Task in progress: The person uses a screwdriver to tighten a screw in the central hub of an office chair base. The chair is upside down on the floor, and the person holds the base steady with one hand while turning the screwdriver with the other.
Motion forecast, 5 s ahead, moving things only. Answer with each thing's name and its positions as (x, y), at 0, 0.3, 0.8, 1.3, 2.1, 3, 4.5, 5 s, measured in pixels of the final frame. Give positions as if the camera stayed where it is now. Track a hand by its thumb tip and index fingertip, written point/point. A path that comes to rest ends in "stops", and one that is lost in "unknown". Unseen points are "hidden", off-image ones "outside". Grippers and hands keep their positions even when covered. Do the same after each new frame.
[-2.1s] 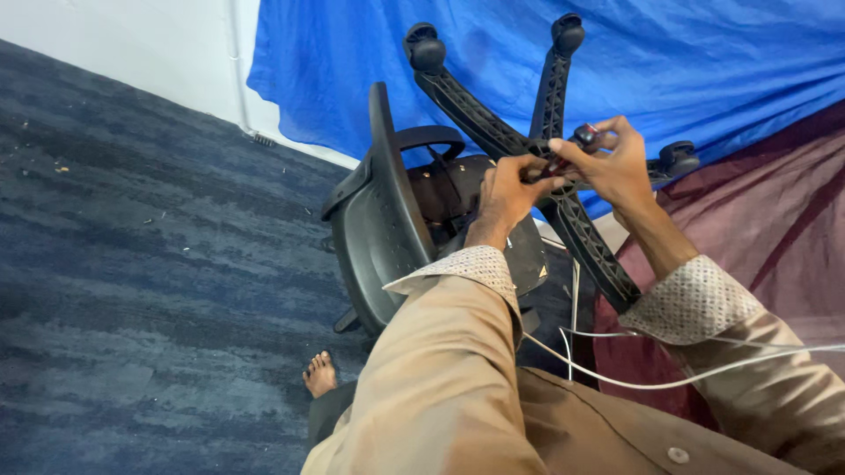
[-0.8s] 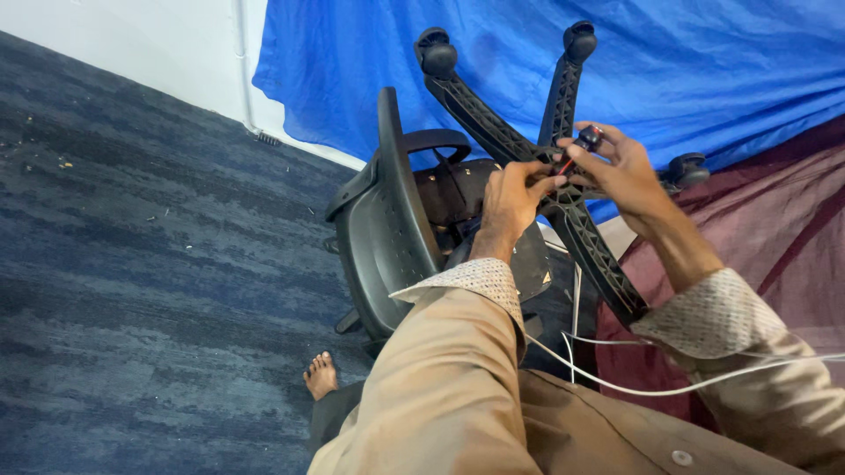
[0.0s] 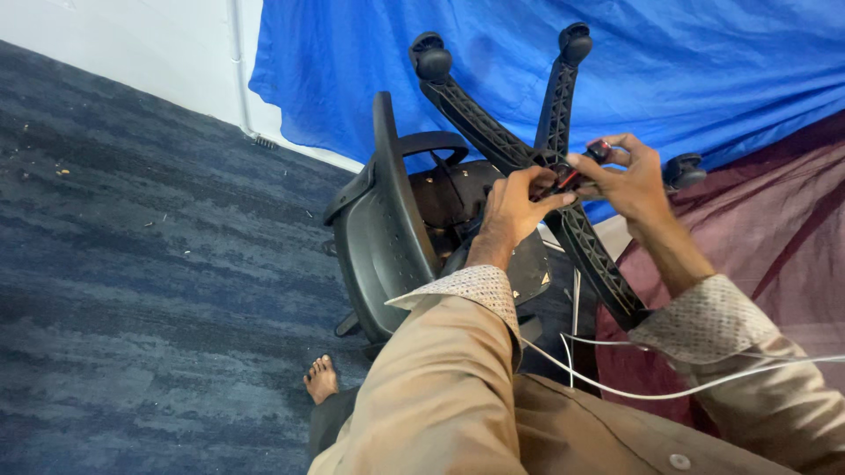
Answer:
right hand: (576, 156)/(590, 147) (584, 153)/(583, 138) (584, 158)/(581, 137) (580, 150)/(580, 139) (572, 163)/(589, 154) (586, 164)/(588, 139) (578, 156)/(584, 167) (573, 159)/(594, 159)

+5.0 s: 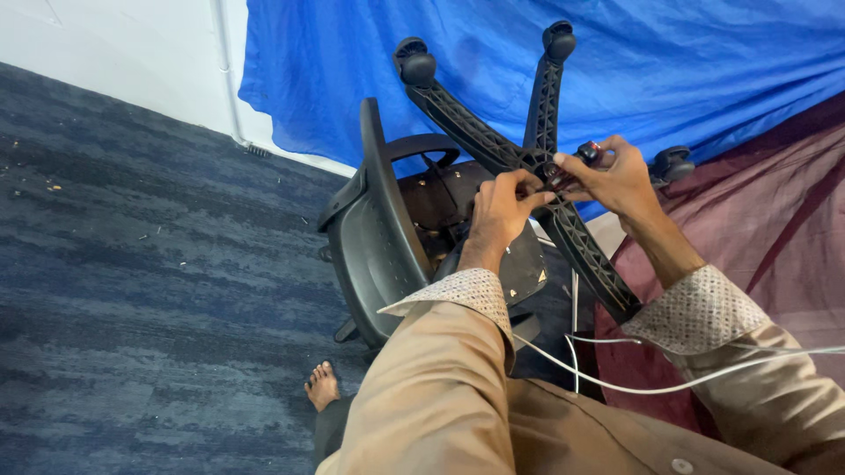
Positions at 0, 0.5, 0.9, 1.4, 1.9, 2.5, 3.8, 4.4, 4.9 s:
right hand: (564, 158)/(585, 157) (565, 155)/(586, 149) (574, 162)/(578, 143) (574, 165)/(573, 143) (575, 167)/(573, 143) (571, 168)/(574, 148) (562, 154)/(578, 156) (571, 155)/(575, 147) (567, 154)/(579, 157)

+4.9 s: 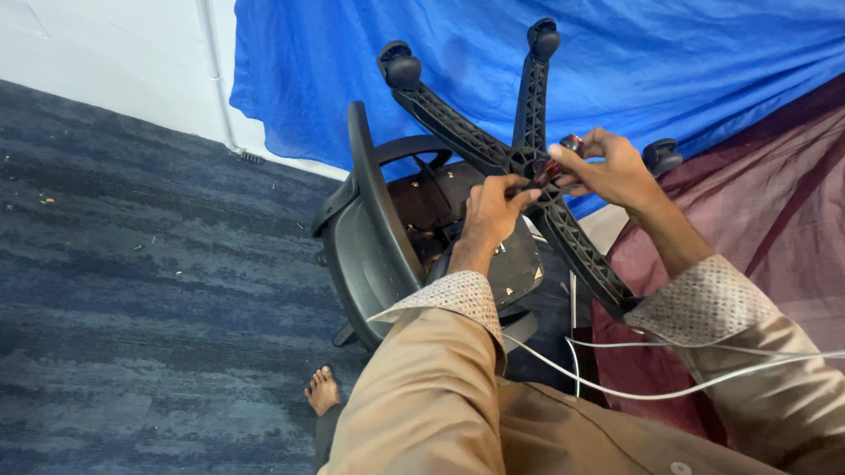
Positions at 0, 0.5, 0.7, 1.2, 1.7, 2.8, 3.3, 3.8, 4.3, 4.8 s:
left hand: (538, 192)/(524, 181) (537, 194)/(524, 182) (537, 193)/(526, 182) (539, 195)/(529, 181) (541, 196)/(530, 185) (495, 221)/(491, 202) (502, 214)/(495, 200) (527, 181)/(518, 167) (537, 187)/(524, 173) (543, 190)/(525, 171)
right hand: (558, 151)/(570, 154) (553, 152)/(575, 161) (564, 162)/(561, 136) (562, 162)/(559, 136) (556, 156)/(560, 135) (587, 137)/(597, 129) (574, 137)/(585, 129) (564, 152)/(557, 121) (559, 152)/(556, 128) (556, 154)/(558, 129)

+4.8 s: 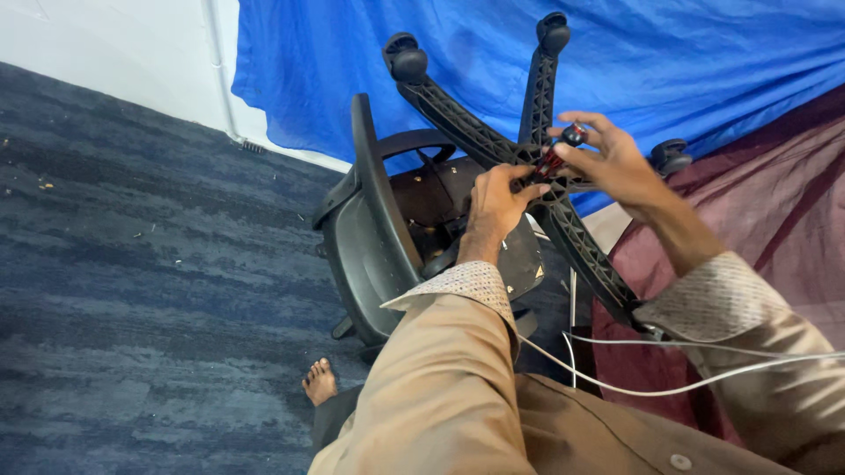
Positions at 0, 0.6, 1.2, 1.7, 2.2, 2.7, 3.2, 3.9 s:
right hand: (562, 148)/(564, 123) (569, 150)/(567, 122) (574, 156)/(566, 133) (573, 158)/(567, 132) (566, 156)/(567, 132) (564, 146)/(565, 132) (563, 143)/(578, 140) (569, 161)/(562, 142)

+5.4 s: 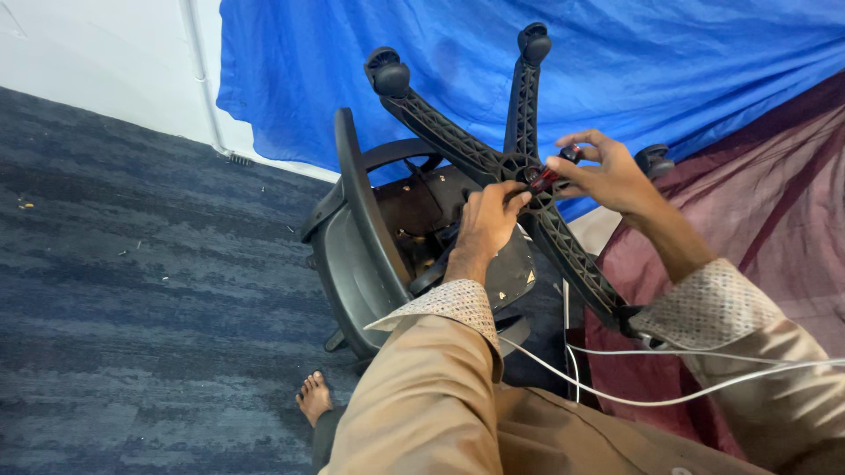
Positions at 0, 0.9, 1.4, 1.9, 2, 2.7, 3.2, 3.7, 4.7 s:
red and black screwdriver: (547, 175) (541, 172) (542, 172) (542, 170) (538, 173) (536, 168) (531, 162) stops
left hand: (529, 194)/(521, 185) (535, 195)/(520, 181) (541, 195)/(521, 176) (538, 193)/(518, 180) (541, 201)/(517, 181) (535, 194)/(512, 182) (537, 192)/(506, 172) (533, 189)/(509, 175) (524, 184)/(511, 181)
right hand: (553, 162)/(557, 147) (549, 161)/(569, 154) (556, 165)/(559, 145) (554, 164)/(553, 141) (546, 159)/(556, 148) (530, 152)/(546, 142) (531, 155)/(543, 134) (541, 156)/(548, 134) (541, 164)/(542, 125)

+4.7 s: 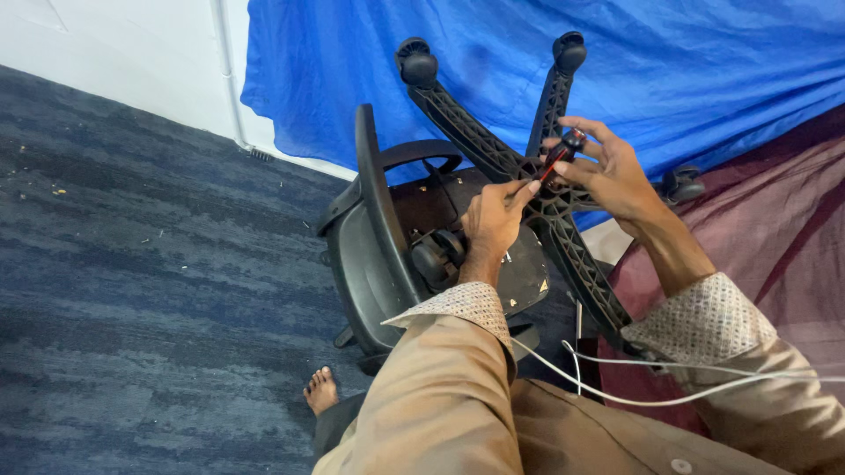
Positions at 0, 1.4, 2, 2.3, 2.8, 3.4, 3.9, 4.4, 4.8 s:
right hand: (558, 166)/(561, 127) (544, 147)/(569, 146) (543, 151)/(561, 143) (559, 161)/(567, 139) (561, 157)/(564, 134) (557, 165)/(562, 146) (562, 165)/(559, 140) (564, 164)/(556, 135) (550, 148)/(559, 144)

